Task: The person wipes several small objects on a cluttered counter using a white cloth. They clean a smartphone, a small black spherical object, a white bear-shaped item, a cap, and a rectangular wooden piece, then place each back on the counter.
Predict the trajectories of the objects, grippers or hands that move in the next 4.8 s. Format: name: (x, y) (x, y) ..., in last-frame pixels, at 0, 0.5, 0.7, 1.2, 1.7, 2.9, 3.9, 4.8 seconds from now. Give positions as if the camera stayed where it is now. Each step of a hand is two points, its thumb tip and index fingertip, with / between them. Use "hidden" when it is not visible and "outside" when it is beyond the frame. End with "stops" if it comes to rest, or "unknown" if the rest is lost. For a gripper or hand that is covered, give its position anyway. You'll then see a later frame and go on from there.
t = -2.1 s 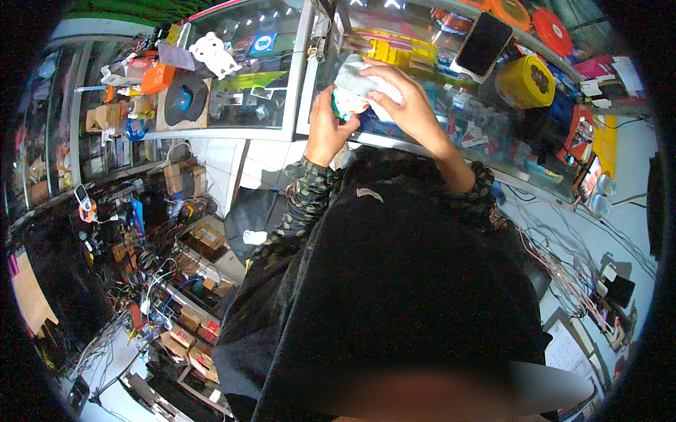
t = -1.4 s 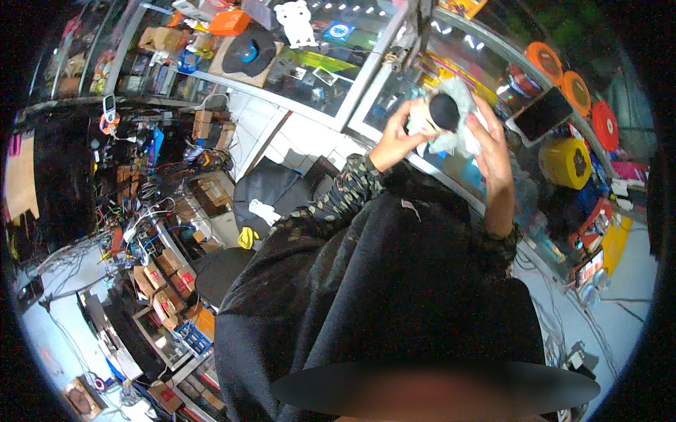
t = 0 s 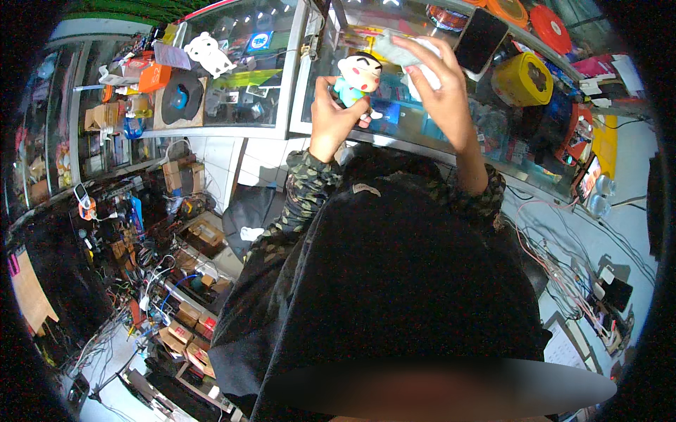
cartoon boy figurine with black hair and teal outfit: (357, 83) (354, 85) (354, 85) (353, 75) (338, 80) (355, 109) (355, 85) (342, 81)
white cloth: (410, 58) (394, 82) (403, 76) (393, 78) (371, 97) (412, 92) (406, 84) (426, 89)
left hand: (367, 98)/(347, 85) (360, 100)/(340, 81) (354, 100)/(338, 76) (362, 89)/(348, 74) (345, 81)/(355, 75) (353, 129)/(353, 79) (368, 109)/(345, 63) (360, 111)/(311, 66)
right hand: (408, 72)/(394, 45) (402, 103)/(376, 78) (411, 97)/(388, 69) (398, 99)/(378, 73) (389, 120)/(361, 111) (417, 107)/(397, 82) (420, 105)/(394, 83) (429, 102)/(421, 75)

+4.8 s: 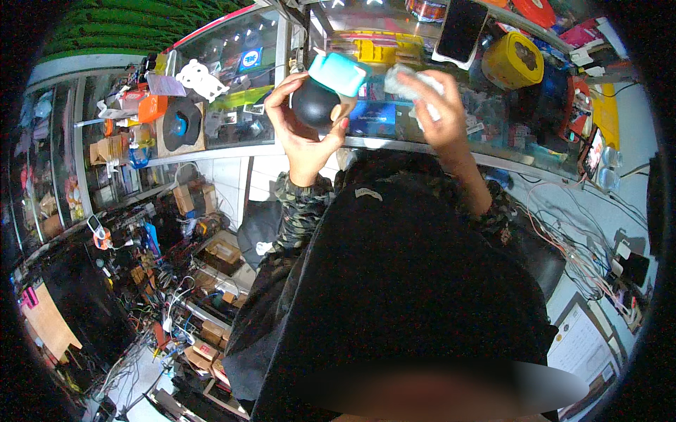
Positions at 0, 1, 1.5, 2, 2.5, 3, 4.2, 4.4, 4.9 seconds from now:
cartoon boy figurine with black hair and teal outfit: (325, 93) (337, 112) (349, 123) (339, 118) (340, 114) (348, 115) (357, 101) stops
white cloth: (412, 87) (388, 90) (403, 82) (388, 98) (385, 92) (389, 86) (419, 97) (423, 88) (424, 93)
left hand: (348, 120)/(293, 83) (352, 130)/(327, 89) (357, 143)/(339, 103) (352, 130)/(336, 96) (353, 129)/(338, 94) (358, 131)/(343, 98) (373, 115)/(347, 77) (382, 116)/(354, 78) (382, 114)/(351, 77)
right hand: (417, 100)/(404, 73) (407, 110)/(372, 96) (412, 98)/(388, 78) (398, 118)/(367, 103) (390, 118)/(366, 92) (389, 106)/(370, 79) (423, 104)/(401, 81) (429, 99)/(407, 73) (431, 98)/(412, 70)

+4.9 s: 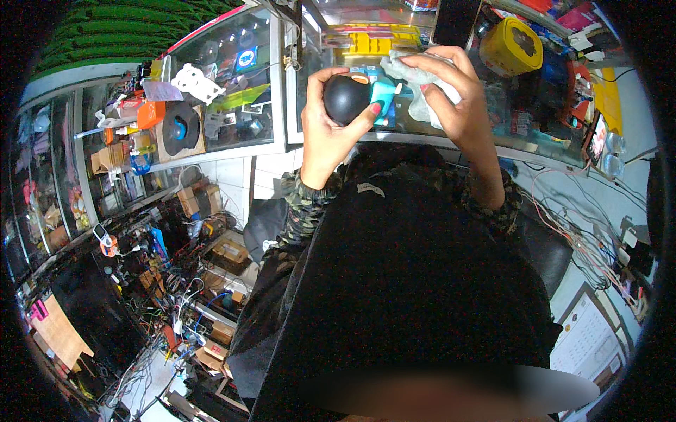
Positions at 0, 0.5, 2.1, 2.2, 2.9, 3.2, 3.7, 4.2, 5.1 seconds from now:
cartoon boy figurine with black hair and teal outfit: (356, 98) (355, 90) (332, 59) (331, 57) (358, 85) (336, 78) (349, 81) (390, 92) (525, 27)
white cloth: (420, 84) (404, 80) (381, 114) (382, 117) (406, 53) (386, 85) (449, 87) (463, 101) (463, 101)
left hand: (378, 107)/(344, 71) (388, 101)/(343, 62) (354, 79)/(309, 45) (350, 76)/(305, 44) (369, 107)/(341, 65) (354, 96)/(326, 59) (345, 78)/(340, 71) (375, 83)/(370, 71) (340, 113)/(340, 99)
right hand: (427, 88)/(406, 61) (390, 91)/(386, 62) (397, 112)/(378, 94) (397, 114)/(378, 96) (405, 77)/(390, 49) (396, 109)/(386, 95) (444, 102)/(442, 82) (393, 107)/(393, 60) (530, 36)/(549, 23)

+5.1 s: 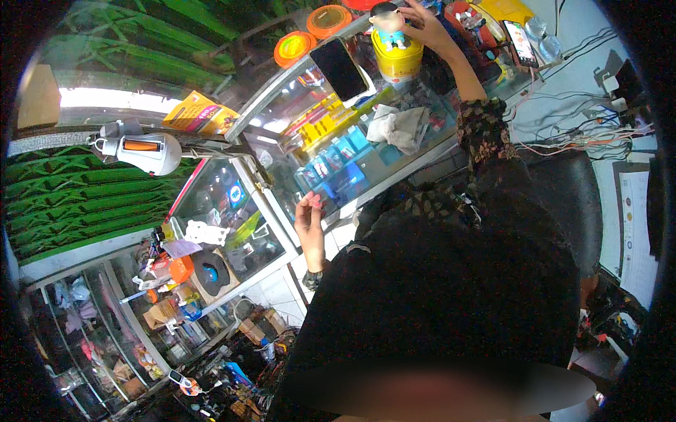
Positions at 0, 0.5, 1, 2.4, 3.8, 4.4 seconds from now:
white cloth: (398, 127) (398, 127) (398, 127) (386, 126) (263, 184) (267, 177)
flat white bear-shaped stand: (207, 233) (207, 233) (207, 233) (203, 223) (248, 207) (253, 200)
yellow lidded container: (398, 57) (394, 57) (384, 51) stops
left hand: (315, 203)/(311, 193) (322, 199)/(319, 189) (323, 203)/(320, 194) (206, 227)/(206, 228) (280, 192)/(269, 200) (290, 195)/(283, 192)
right hand: (399, 28)/(400, 1) (382, 46)/(412, 14) (387, 58)/(400, 19) (412, 139)/(387, 118) (296, 190)/(263, 181) (297, 174)/(264, 171)

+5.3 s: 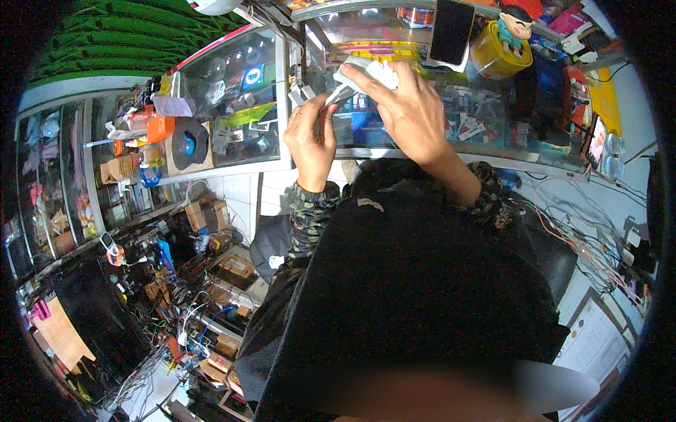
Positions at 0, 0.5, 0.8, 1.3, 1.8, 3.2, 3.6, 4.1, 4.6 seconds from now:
white cloth: (367, 76) (400, 65) (357, 69) (353, 55) (352, 111) (395, 107) (352, 120) (397, 131) (331, 116)
flat white bear-shaped stand: (336, 95) (314, 84) (322, 87) (332, 89) (336, 122) (290, 106) (305, 121) (278, 156) (313, 151)
left hand: (331, 106)/(327, 99) (306, 97)/(294, 92) (305, 92)/(298, 87) (310, 89)/(301, 71) (312, 99)/(332, 86) (239, 125)/(250, 96) (272, 141)/(280, 109) (219, 140)/(241, 141) (272, 128)/(300, 127)
right hand: (384, 96)/(346, 68) (402, 78)/(377, 39) (371, 97)/(333, 72) (367, 83)/(332, 49) (360, 127)/(333, 108) (407, 124)/(373, 96) (365, 144)/(339, 126) (408, 138)/(374, 112) (343, 139)/(316, 122)

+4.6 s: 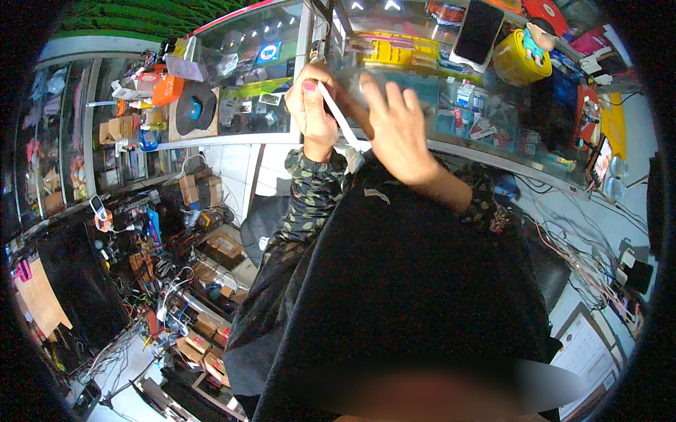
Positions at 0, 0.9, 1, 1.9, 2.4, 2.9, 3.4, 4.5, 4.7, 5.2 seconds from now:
white cloth: (357, 87) (413, 96) (406, 94) (359, 127) (359, 120) (385, 122) (392, 124) (436, 76) (433, 54) (396, 64)
flat white bear-shaped stand: (338, 114) (302, 96) (305, 94) (301, 93) (320, 95) (346, 98) (360, 93) (347, 88) (349, 97) (360, 106)
left hand: (301, 81)/(327, 89) (239, 73)/(267, 81) (244, 66)/(268, 78) (241, 82)/(269, 83) (269, 73)/(299, 78) (310, 65)/(329, 68) (327, 59)/(341, 63) (321, 92)/(347, 55) (289, 90)/(368, 64) (339, 90)/(372, 81)
right hand: (365, 112)/(341, 90) (420, 110)/(396, 78) (414, 109)/(390, 76) (373, 141)/(340, 123) (373, 142)/(337, 111) (370, 114)/(365, 94) (376, 122)/(377, 91) (451, 59)/(438, 29) (426, 55)/(418, 25) (397, 89)/(372, 60)

